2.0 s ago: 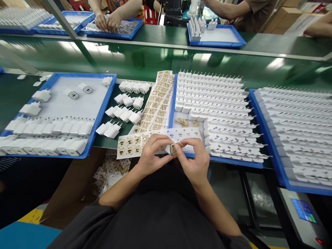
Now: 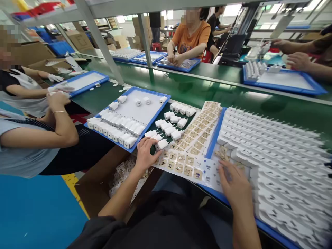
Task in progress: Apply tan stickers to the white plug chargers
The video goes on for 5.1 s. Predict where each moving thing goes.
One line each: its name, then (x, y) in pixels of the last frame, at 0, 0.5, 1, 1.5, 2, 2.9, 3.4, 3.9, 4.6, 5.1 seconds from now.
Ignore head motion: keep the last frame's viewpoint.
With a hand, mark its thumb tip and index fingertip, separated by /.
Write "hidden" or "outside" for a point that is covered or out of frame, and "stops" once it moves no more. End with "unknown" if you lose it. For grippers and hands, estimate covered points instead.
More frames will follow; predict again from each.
white plug charger: (162, 145) (160, 143) (162, 143) (161, 139) (157, 131) (149, 119) stops
row of white plug chargers: (153, 136) (156, 138) (159, 139) (157, 136) (138, 106) (143, 116) (143, 116) (143, 116) hidden hidden
sheet of tan stickers: (187, 167) (187, 167) (194, 174) (193, 170) (195, 171) (197, 175) (201, 176) (198, 175) (207, 176) (209, 175)
tan sticker: hidden hidden hidden hidden hidden hidden hidden hidden (208, 215) outside
left hand: (159, 149)/(157, 143) (162, 147)/(155, 130) (163, 150)/(158, 131) (161, 145)/(156, 127) (155, 117)/(144, 108) (177, 137)/(177, 128) (188, 168)/(191, 159) (194, 181)/(198, 170) (210, 185)/(216, 175) (269, 228)/(276, 219)
right hand: (220, 167)/(218, 162) (205, 179)/(202, 168) (213, 187)/(209, 176) (213, 189)/(209, 176) (214, 189)/(210, 176) (215, 186)/(212, 175) (211, 185)/(207, 178) (201, 181)/(198, 176) (217, 213)/(214, 214) outside

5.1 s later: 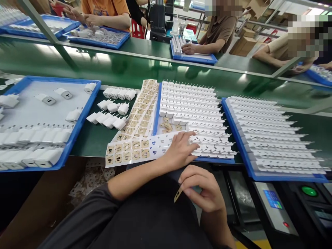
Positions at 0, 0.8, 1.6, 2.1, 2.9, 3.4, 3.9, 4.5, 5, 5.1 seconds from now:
tan sticker: (178, 194) (158, 167) (163, 158) (160, 156) (157, 155) (157, 154) (157, 157) (166, 143) (164, 121) (163, 121)
white plug charger: hidden (159, 150) (159, 153) (157, 154) (155, 154) (156, 152) (157, 153) (149, 148) (87, 128) (63, 125)
left hand: (195, 156)/(198, 149) (159, 160)/(159, 145) (160, 165)/(163, 147) (160, 165)/(163, 146) (159, 163)/(162, 147) (160, 160)/(157, 147) (161, 160)/(159, 151) (152, 156)/(149, 140) (93, 132)/(83, 123) (72, 127)/(59, 117)
right hand: (185, 189)/(182, 192) (164, 163)/(163, 163) (169, 154)/(169, 152) (167, 153)/(166, 151) (162, 151)/(162, 148) (160, 154)/(158, 148) (161, 152)/(160, 152) (169, 139)/(167, 137) (168, 127)/(166, 124) (168, 128)/(166, 125)

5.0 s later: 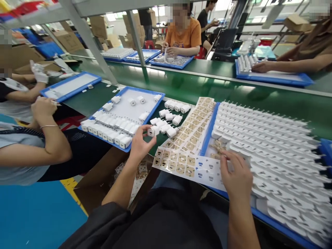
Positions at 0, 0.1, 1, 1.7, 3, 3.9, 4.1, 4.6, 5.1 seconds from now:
sheet of tan stickers: (193, 167) (193, 167) (193, 167) (195, 167) (195, 158) stops
white plug charger: (153, 131) (139, 124) (144, 116) stops
tan sticker: hidden hidden hidden hidden (205, 181) (207, 179) (212, 179) (204, 189) (207, 183)
white plug charger: hidden hidden hidden hidden hidden (234, 146) (227, 154) (203, 171) (203, 171)
left hand: (154, 136)/(151, 127) (142, 127)/(138, 118) (149, 119)/(150, 115) (193, 158)/(196, 152) (190, 148)/(195, 145) (231, 151)/(236, 149) (226, 159)/(223, 148) (204, 182)/(203, 165) (200, 178)/(205, 164)
right hand: (223, 156)/(221, 152) (223, 156)/(221, 153) (215, 160)/(213, 155) (223, 166)/(217, 160) (214, 179)/(212, 182) (214, 180)/(212, 182) (222, 181)/(220, 183) (211, 187)/(212, 189) (214, 178)/(216, 180)

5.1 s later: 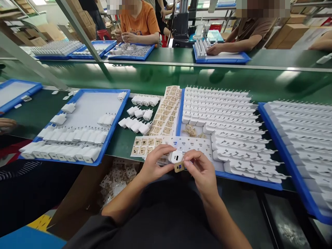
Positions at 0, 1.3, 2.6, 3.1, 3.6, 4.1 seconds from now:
tan sticker: (179, 167) (175, 160) (175, 160) (194, 129) stops
white plug charger: (176, 157) (172, 159) (174, 158) (159, 144) (149, 139) (134, 137)
left hand: (175, 163)/(176, 150) (177, 163)/(174, 153) (174, 160)/(172, 154) (161, 146)/(158, 137) (148, 142)/(142, 133) (133, 143)/(127, 136)
right hand: (185, 160)/(185, 161) (180, 156)/(181, 156) (181, 156)/(178, 156) (199, 132)/(195, 128) (196, 136)/(190, 135) (194, 137)/(189, 136)

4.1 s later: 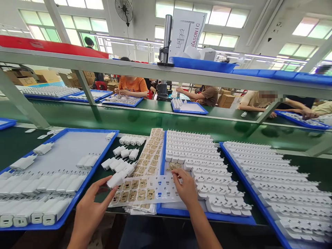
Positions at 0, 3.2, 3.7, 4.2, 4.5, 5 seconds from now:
white plug charger: (116, 180) hidden hidden (120, 188) (121, 192) hidden

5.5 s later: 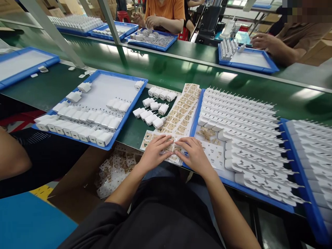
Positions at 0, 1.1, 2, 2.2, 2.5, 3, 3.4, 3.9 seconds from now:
sheet of tan stickers: (177, 148) (191, 150) stops
tan sticker: hidden (192, 162) (193, 162) (193, 162) (196, 161) (201, 160) (205, 163) (200, 176)
white plug charger: hidden (206, 114) (193, 150) (194, 156) (199, 162) (186, 143) (193, 155) (197, 160)
left hand: (172, 152)/(175, 141) (203, 126)/(210, 114) (188, 154)/(191, 156) (187, 155)/(188, 168) (201, 177)/(188, 152) (181, 141)/(188, 144) (193, 165)/(190, 147) (196, 169)/(198, 151)
right hand: (176, 151)/(174, 144) (199, 162)/(198, 163) (199, 163)/(198, 163) (199, 162)/(198, 163) (199, 162)/(197, 163) (207, 161)/(205, 161) (213, 162)/(213, 162) (208, 172)/(208, 172)

